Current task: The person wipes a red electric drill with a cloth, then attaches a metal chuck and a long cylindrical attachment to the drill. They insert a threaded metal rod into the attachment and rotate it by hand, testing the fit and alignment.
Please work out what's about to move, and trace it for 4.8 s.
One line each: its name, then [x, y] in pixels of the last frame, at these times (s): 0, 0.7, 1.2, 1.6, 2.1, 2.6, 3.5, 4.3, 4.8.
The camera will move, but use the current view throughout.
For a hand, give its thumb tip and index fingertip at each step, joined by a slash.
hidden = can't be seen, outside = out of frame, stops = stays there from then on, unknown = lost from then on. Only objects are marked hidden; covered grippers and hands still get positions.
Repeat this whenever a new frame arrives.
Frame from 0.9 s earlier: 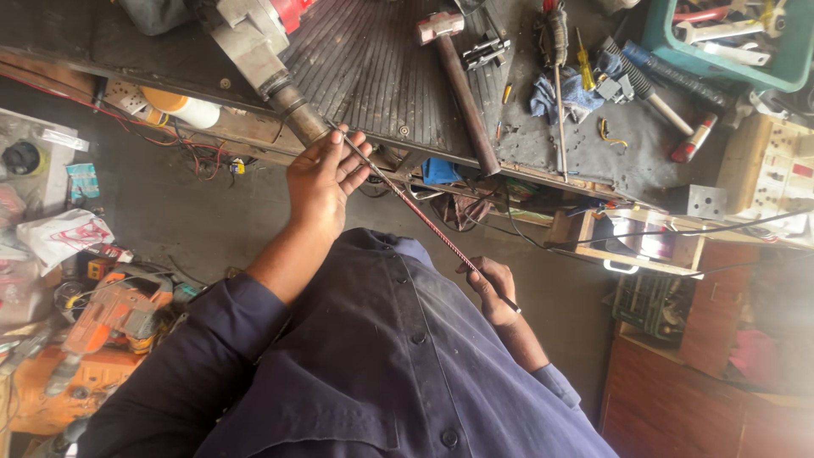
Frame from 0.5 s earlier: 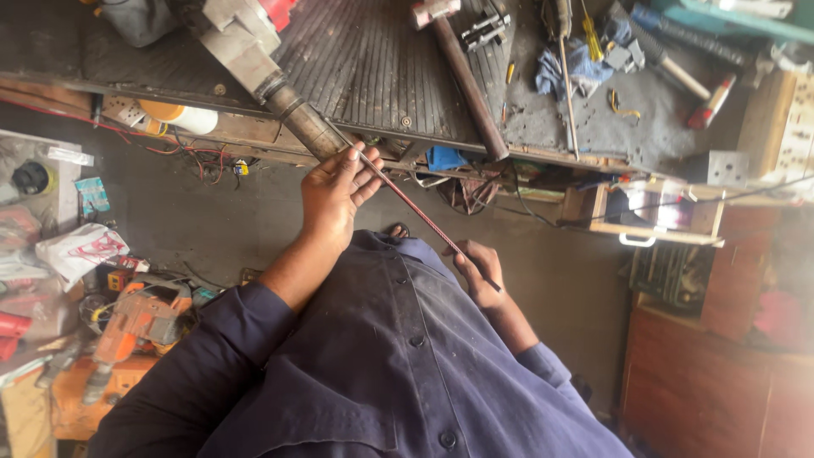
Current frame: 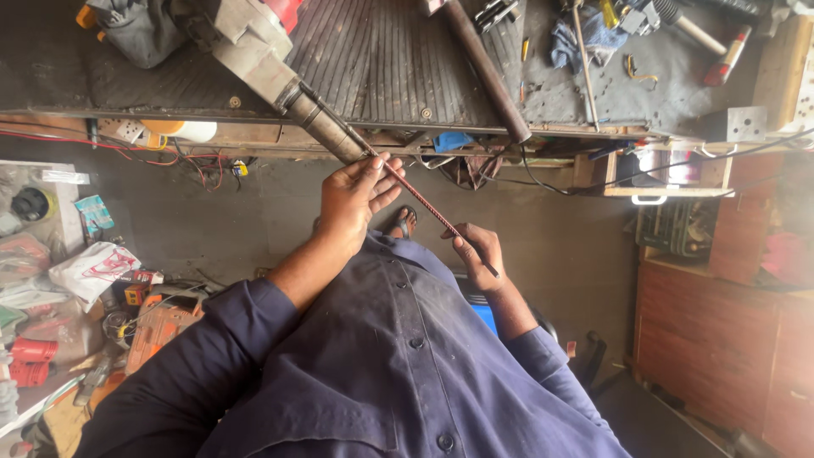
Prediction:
left hand: [377, 162]/[388, 157] [379, 159]/[390, 154] [376, 159]/[387, 155] [378, 157]/[386, 149] [447, 210]/[458, 203] [449, 207]/[449, 207] [440, 192]/[449, 200] [435, 188]/[443, 201] [430, 184]/[439, 199]
right hand: [454, 241]/[447, 236] [458, 240]/[452, 232] [457, 248]/[455, 239] [460, 234]/[449, 234] [490, 226]/[465, 233] [485, 254]/[510, 243] [489, 237]/[474, 240] [492, 239]/[491, 239] [489, 233]/[475, 248]

